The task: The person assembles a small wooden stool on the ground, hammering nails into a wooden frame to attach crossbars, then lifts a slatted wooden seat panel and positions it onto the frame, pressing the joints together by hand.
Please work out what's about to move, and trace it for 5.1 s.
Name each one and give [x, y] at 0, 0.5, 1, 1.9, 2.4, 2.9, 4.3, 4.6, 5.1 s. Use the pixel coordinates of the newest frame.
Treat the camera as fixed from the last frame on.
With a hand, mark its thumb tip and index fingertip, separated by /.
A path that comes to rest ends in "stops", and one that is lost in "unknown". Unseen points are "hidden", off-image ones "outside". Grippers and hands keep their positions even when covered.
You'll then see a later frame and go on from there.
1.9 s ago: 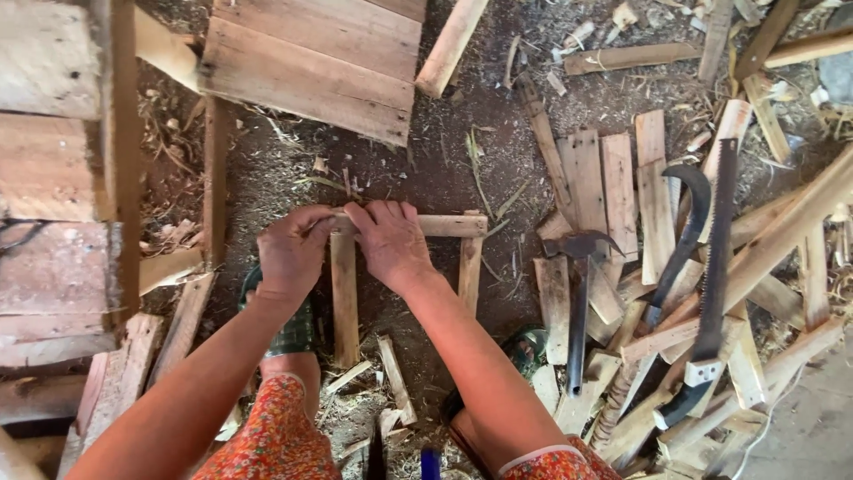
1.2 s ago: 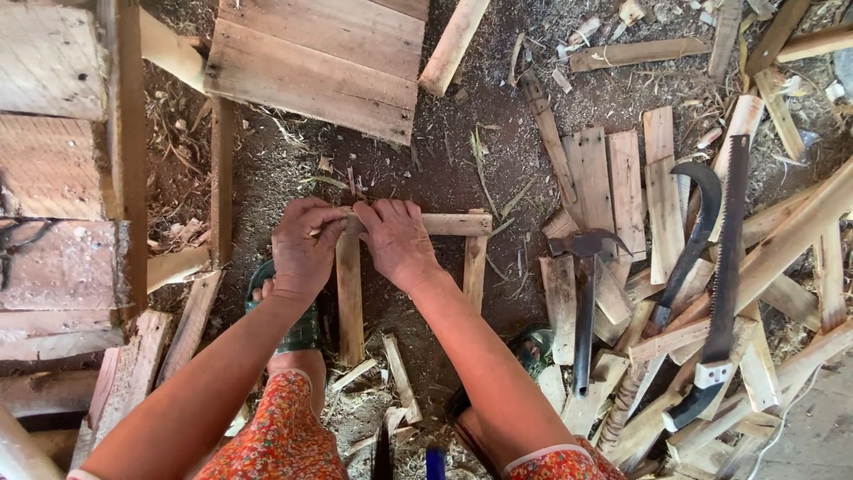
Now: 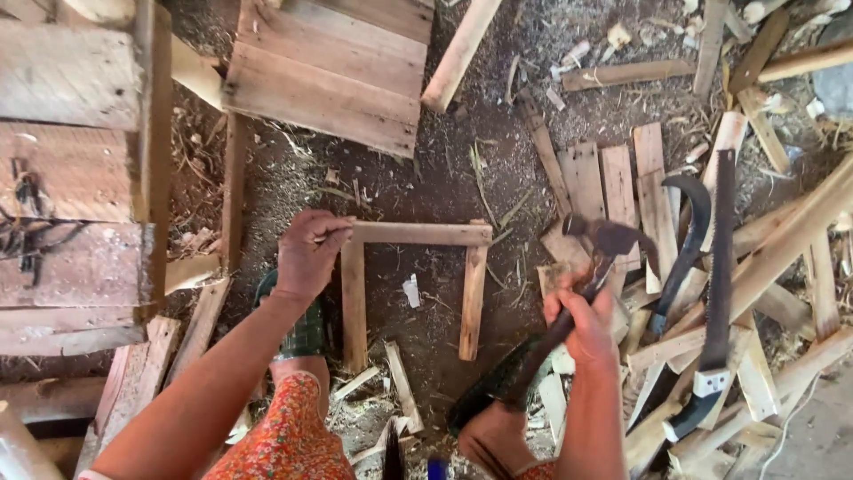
claw hammer: [576, 300] [464, 289] [447, 290] [503, 278] [573, 289] [562, 276] [562, 276] [562, 276] [574, 290]
right hand: [563, 292]/[578, 275] [441, 291]/[449, 288] [427, 292]/[435, 286] [486, 275]/[497, 265] [522, 262]/[529, 243] [376, 253]/[364, 217] [389, 240]/[380, 207] [565, 274]/[593, 252] [589, 262]/[590, 255]

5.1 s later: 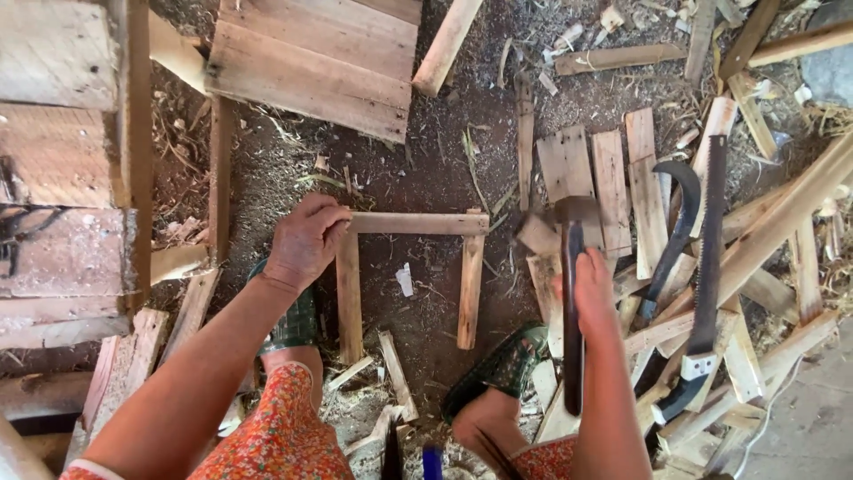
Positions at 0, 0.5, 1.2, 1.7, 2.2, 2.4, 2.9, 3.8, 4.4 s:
claw hammer: [573, 280] [384, 294] [367, 285] [382, 280] [370, 278] [376, 285] [374, 283] [387, 269] [402, 280]
U-shaped wooden leg frame: [413, 223] [421, 235] [420, 241] [424, 237] [420, 237] [419, 233] [419, 233] [419, 233] [407, 236]
left hand: [346, 219]/[348, 218] [351, 229]/[359, 227] [349, 232]/[351, 234] [352, 236]/[350, 213] [350, 235]/[348, 214] [352, 230]/[348, 210] [349, 235]/[349, 210] [356, 228]/[351, 227] [344, 238]/[349, 212]
right hand: [583, 256]/[584, 249] [386, 294]/[409, 262] [373, 286]/[391, 254] [386, 292]/[406, 260] [366, 292]/[388, 273] [382, 293]/[390, 272] [387, 300]/[401, 273] [384, 278]/[402, 258] [416, 285]/[411, 276]

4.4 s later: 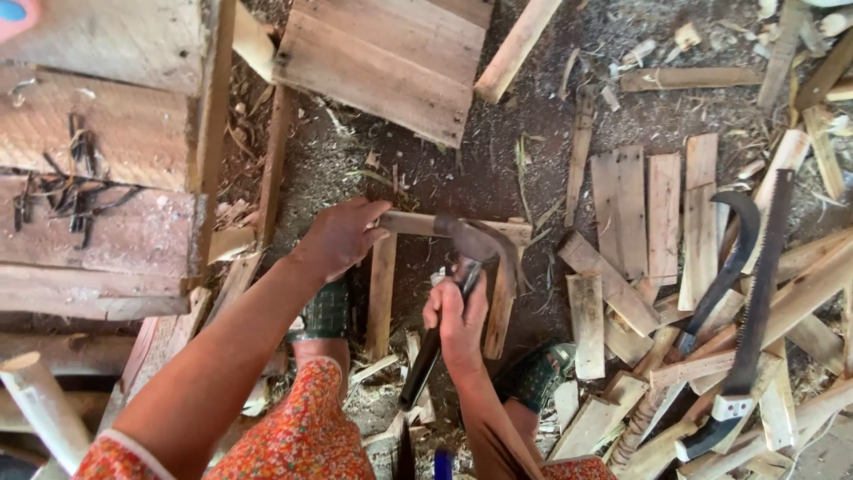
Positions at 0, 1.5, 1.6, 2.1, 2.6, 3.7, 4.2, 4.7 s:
claw hammer: [460, 291] [432, 287] [412, 273] [406, 264] [426, 266] [430, 249] [595, 252] [579, 193]
U-shaped wooden leg frame: [446, 227] [451, 222] [452, 220] [449, 221] [448, 219] [448, 226] [445, 237] [474, 261]
left hand: [382, 225]/[388, 198] [379, 221]/[383, 196] [380, 230]/[382, 202] [375, 220]/[379, 195] [377, 219]/[378, 196] [378, 225]/[373, 192] [392, 244]/[375, 197] [401, 262]/[399, 210]
right hand: [454, 281]/[450, 270] [413, 283]/[427, 262] [398, 270]/[415, 254] [387, 266]/[403, 250] [404, 277]/[418, 279] [402, 263]/[421, 253] [596, 272]/[589, 258] [528, 282]/[545, 244]

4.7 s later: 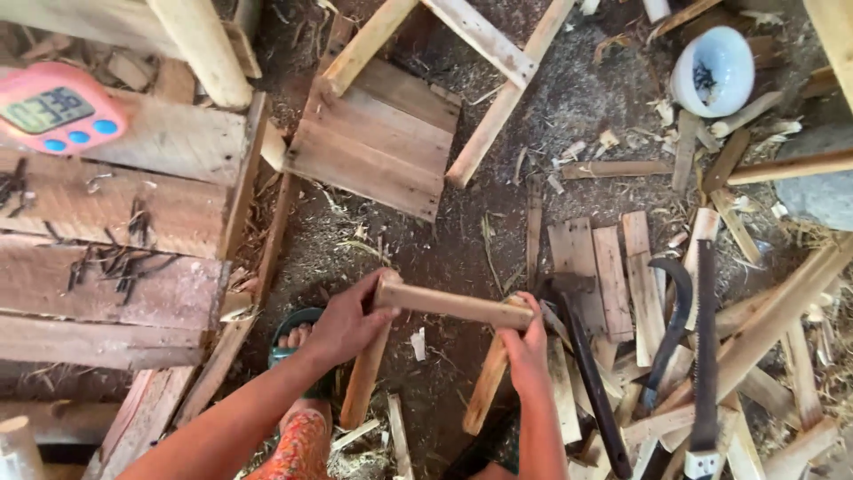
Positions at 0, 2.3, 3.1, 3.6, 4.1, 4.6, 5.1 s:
claw hammer: [586, 360] [586, 360] [586, 360] [586, 360] [586, 360] [580, 311] [514, 334]
U-shaped wooden leg frame: [453, 304] [409, 256] [409, 256] [409, 256] [409, 256] [409, 256] [431, 272]
left hand: [392, 313]/[389, 270] outside outside [341, 383]/[342, 388] [373, 365]/[373, 364] [363, 266]/[367, 252] [362, 264]/[370, 258]
right hand: [503, 328]/[514, 294] [516, 253]/[509, 259] [513, 267]/[514, 254] [351, 382]/[345, 377] [382, 355]/[371, 352] [575, 326]/[589, 303] [489, 332]/[496, 314]

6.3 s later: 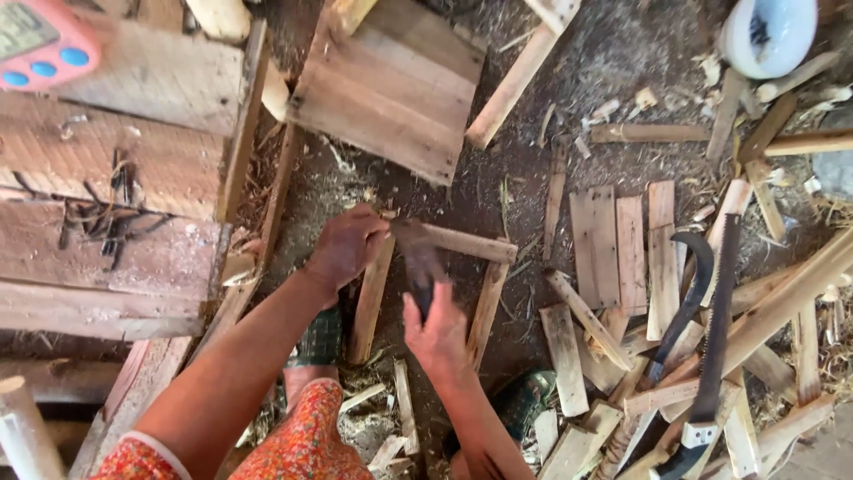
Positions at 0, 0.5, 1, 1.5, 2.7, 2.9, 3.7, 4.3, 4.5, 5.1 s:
claw hammer: [422, 283] [423, 281] [418, 277] [435, 302] [440, 313] [413, 281] [437, 279] [443, 276] [435, 267] [623, 330]
left hand: [383, 226]/[389, 231] [376, 228]/[385, 196] [378, 231]/[389, 202] [378, 237]/[391, 208] [374, 225]/[391, 200] [375, 227]/[392, 198] [374, 226]/[382, 205] [367, 214]/[373, 205] [366, 221]/[369, 210] [394, 247]/[376, 207]
right hand: [408, 292]/[420, 277] [404, 295]/[422, 272] [409, 288]/[426, 269] [410, 320]/[439, 291] [413, 320]/[446, 303] [405, 308]/[421, 283] [420, 302]/[447, 278] [420, 296]/[451, 283] [415, 283]/[444, 254] [568, 349]/[572, 307]

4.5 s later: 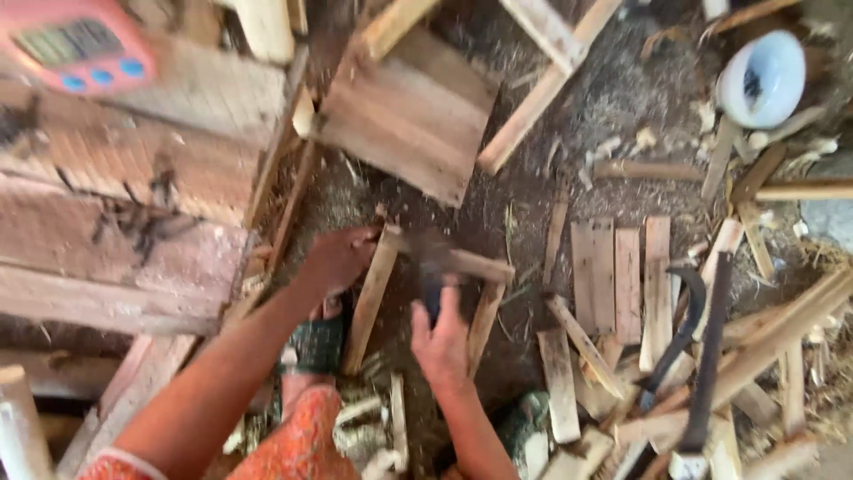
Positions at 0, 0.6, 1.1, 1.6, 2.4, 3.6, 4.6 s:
claw hammer: [432, 291] [616, 352] [655, 379] stops
U-shaped wooden leg frame: [450, 259] [438, 272] [425, 313] [421, 282] [438, 283] [424, 272] [424, 272]
slatted wooden seat panel: [405, 113] [405, 113] [405, 113] [405, 113] [405, 113] [539, 302] [523, 272]
left hand: [365, 245]/[367, 234] [392, 272]/[375, 232] [376, 293]/[393, 254] [363, 269]/[369, 268] [365, 225]/[359, 206] [384, 303]/[356, 259] [396, 306]/[417, 259]
right hand: [413, 307]/[441, 278] [562, 371]/[565, 329] [494, 338]/[514, 291] [507, 306]/[504, 285] [466, 353]/[457, 352] [566, 336]/[560, 321] [602, 318]/[587, 308]

